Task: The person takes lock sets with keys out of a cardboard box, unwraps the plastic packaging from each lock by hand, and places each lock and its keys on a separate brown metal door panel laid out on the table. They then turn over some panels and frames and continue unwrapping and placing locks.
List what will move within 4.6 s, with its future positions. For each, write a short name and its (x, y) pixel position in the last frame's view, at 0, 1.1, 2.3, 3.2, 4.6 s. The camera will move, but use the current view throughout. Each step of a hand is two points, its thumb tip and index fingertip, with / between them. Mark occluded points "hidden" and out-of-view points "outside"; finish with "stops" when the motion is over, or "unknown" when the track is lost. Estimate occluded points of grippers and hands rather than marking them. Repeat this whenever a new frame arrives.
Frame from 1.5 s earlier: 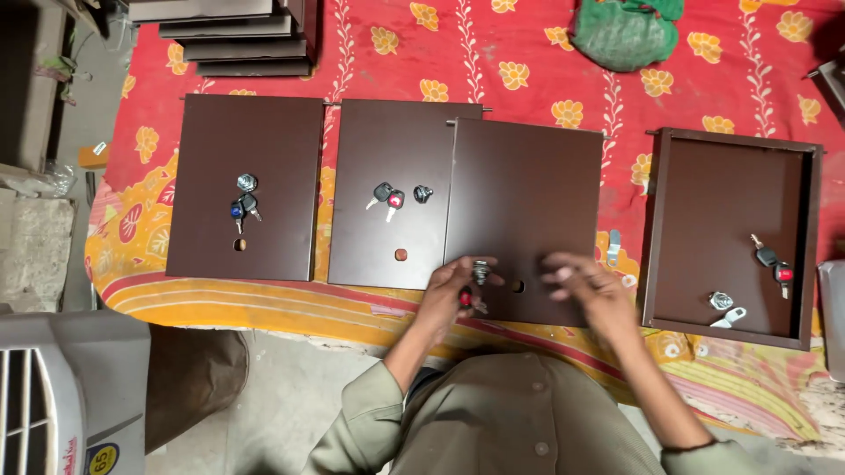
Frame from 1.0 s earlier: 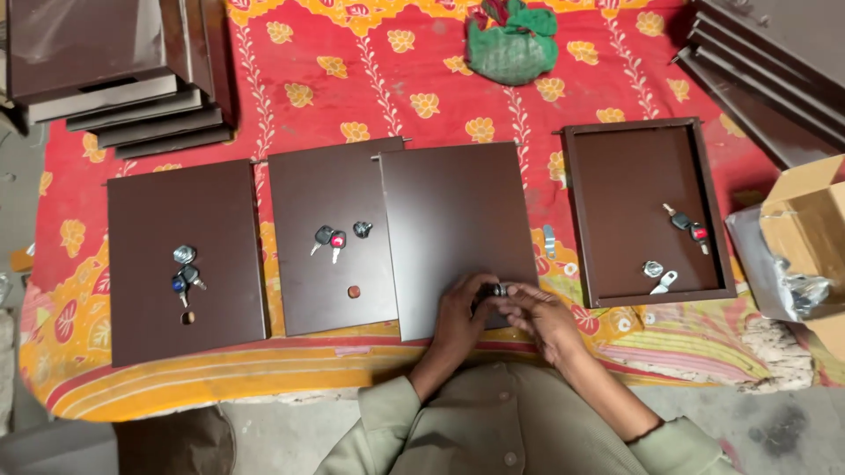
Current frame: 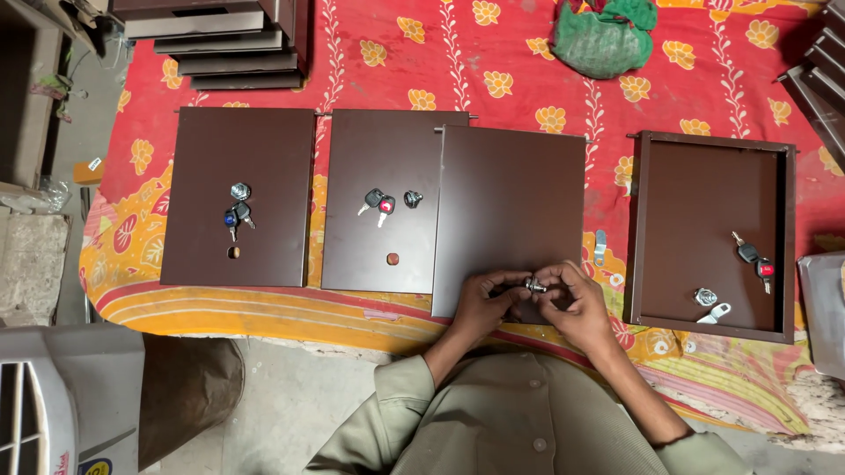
silver lock cylinder: (533, 285) (532, 282) (537, 283) (540, 299) (545, 306)
left hand: (526, 292)/(530, 276) (527, 290)/(527, 276) (532, 289)/(533, 276) (532, 302)/(533, 296) (539, 314)/(548, 297)
right hand: (542, 297)/(538, 277) (545, 281)/(539, 276) (557, 284)/(548, 283) (544, 313)/(545, 285) (543, 308)/(539, 292)

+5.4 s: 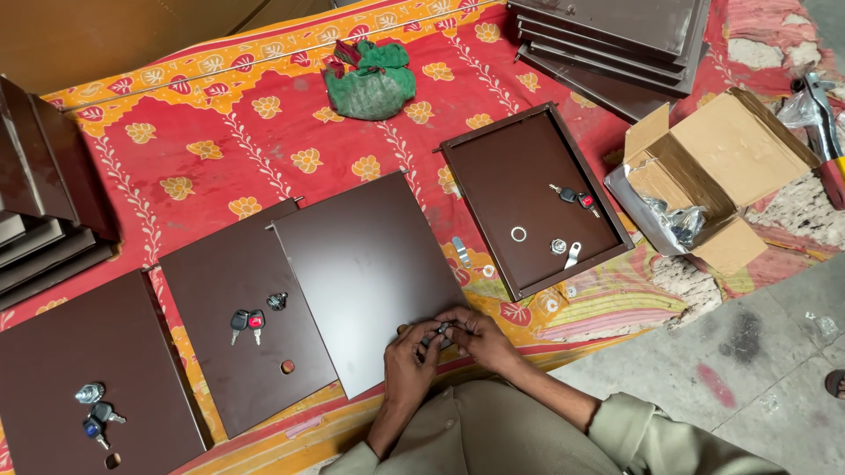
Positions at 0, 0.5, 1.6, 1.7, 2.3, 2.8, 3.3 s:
brown metal door panel: (368, 280) (368, 280) (368, 280) (368, 280) (353, 284) (343, 287) (350, 291)
silver lock cylinder: (444, 329) (443, 330) (511, 324) (520, 329) (504, 376) (476, 414) (461, 403)
left hand: (438, 337)/(438, 323) (438, 339)/(438, 325) (376, 415)/(380, 406) unknown
right hand: (446, 332)/(438, 322) (447, 334)/(447, 327) (514, 328)/(516, 324) (526, 334)/(528, 329) (506, 379)/(506, 372) (481, 412)/(479, 404) (466, 403)/(465, 393)

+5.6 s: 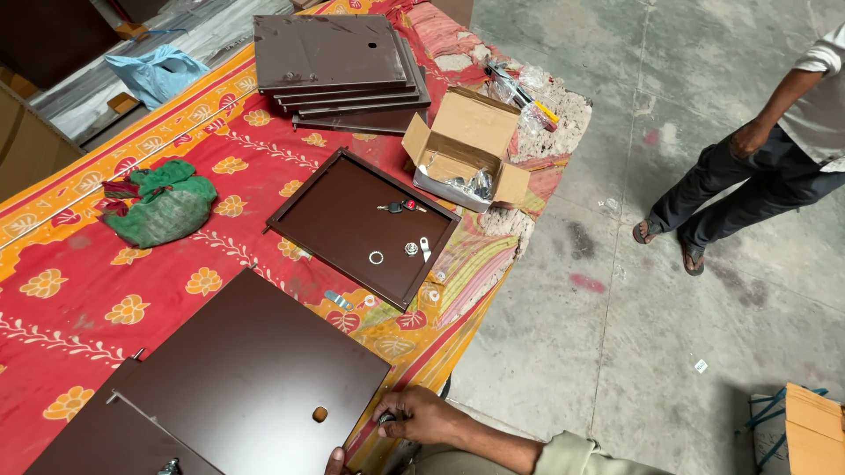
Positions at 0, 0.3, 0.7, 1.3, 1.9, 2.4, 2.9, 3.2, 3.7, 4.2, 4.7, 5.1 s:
brown metal door panel: hidden hidden (249, 392) (284, 370) (286, 358) (285, 348) (286, 347) (286, 347) (283, 354) (283, 353) (293, 354) (290, 357)
silver lock cylinder: (387, 418) (386, 420) (381, 415) (351, 391) (351, 374) (348, 379) (347, 380) (343, 386) (343, 395) (343, 391) (345, 387) (347, 385)
red and black key bunch: hidden hidden hidden (372, 466) (375, 453) (380, 442) (383, 440) (383, 439) (385, 443) stops
right hand: (380, 434)/(378, 420) (381, 437)/(377, 422) (377, 430)/(378, 416) (358, 379)/(345, 386) (347, 362)/(350, 371) (346, 371)/(349, 375) (344, 378)/(345, 376) (342, 384)/(344, 380) (354, 400)/(333, 395) (352, 400)/(334, 393) (374, 322)/(363, 320) (329, 357)/(298, 326)

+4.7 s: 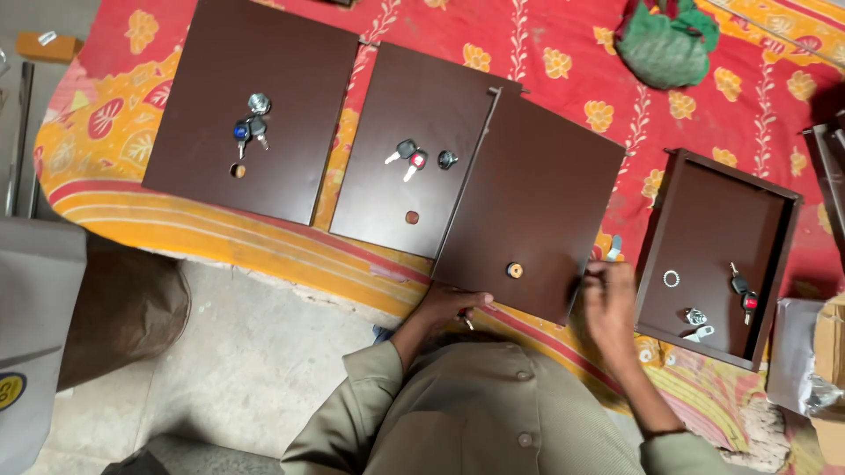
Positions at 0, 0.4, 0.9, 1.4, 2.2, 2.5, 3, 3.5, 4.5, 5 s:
brown metal door panel: (531, 207) (531, 206) (528, 209) (567, 186) (606, 149) (593, 146) (596, 169) (633, 169) outside (607, 193)
silver lock cylinder: (516, 269) (515, 269) (519, 278) (545, 244) (587, 185) (566, 185) (589, 217) (626, 212) outside (593, 253)
red and black key bunch: (467, 319) (467, 318) (473, 330) hidden hidden hidden hidden (467, 293) hidden hidden
silver ring washer: (671, 278) (671, 278) (671, 278) (671, 278) (671, 278) (671, 278) (671, 278) (671, 278) (619, 256) (583, 240)
left hand: (489, 296)/(482, 293) (491, 296)/(484, 293) (490, 296)/(479, 290) (552, 269)/(530, 274) (530, 299)/(528, 293) (599, 287)/(603, 261) (535, 287)/(542, 271) (468, 276)/(483, 269) (652, 260)/(653, 260) (569, 231)/(580, 228)
right hand: (594, 282)/(593, 269) (562, 250)/(594, 210) (490, 204)/(527, 146) (542, 285)/(573, 214) (594, 204)/(585, 201) (570, 205)/(572, 202) (603, 240)/(589, 227) (648, 230)/(637, 213) outside (603, 278)/(610, 271)

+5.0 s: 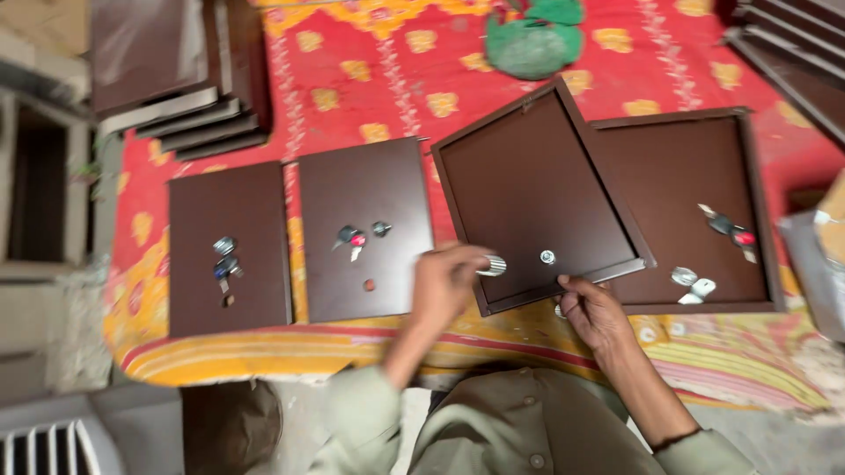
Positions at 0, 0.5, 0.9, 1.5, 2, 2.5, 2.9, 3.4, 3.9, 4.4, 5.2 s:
brown metal door panel: (536, 198) (515, 211) (528, 203) (524, 208) (513, 212) stops
silver lock cylinder: (548, 257) (523, 273) (536, 253) (539, 264) (521, 273) stops
silver ring washer: (491, 265) (519, 272) hidden hidden hidden hidden hidden hidden hidden hidden hidden
silver hex nut: (561, 310) hidden hidden hidden hidden (517, 277) stops
left hand: (480, 260)/(488, 253) (512, 268)/(517, 259) (517, 351)/(518, 342) (514, 341)/(512, 337) (505, 269)/(507, 272) (513, 283)/(523, 271) (520, 288)/(521, 271) (511, 287)/(529, 278) (521, 288)/(520, 268) (534, 287)/(507, 270) (520, 287)/(514, 276)
right hand: (567, 279)/(573, 269) (536, 295)/(538, 286) (556, 271)/(559, 267) (555, 285)/(551, 271) (534, 296)/(536, 291) stops

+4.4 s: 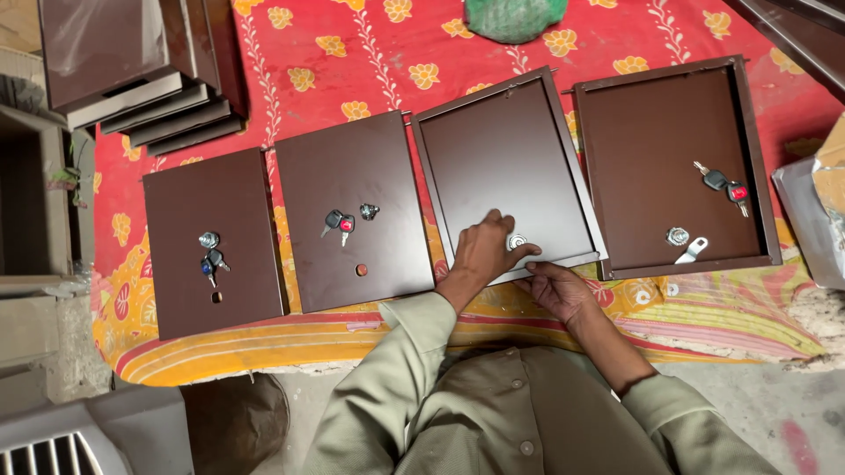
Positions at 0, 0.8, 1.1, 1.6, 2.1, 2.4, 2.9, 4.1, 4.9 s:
left hand: (534, 252)/(506, 237) (521, 254)/(513, 243) (513, 257)/(525, 236) (519, 250)/(519, 243) (513, 242)/(508, 235) (509, 238)/(519, 237) (512, 254)/(522, 238) (497, 251)/(525, 236) (511, 243)/(534, 243)

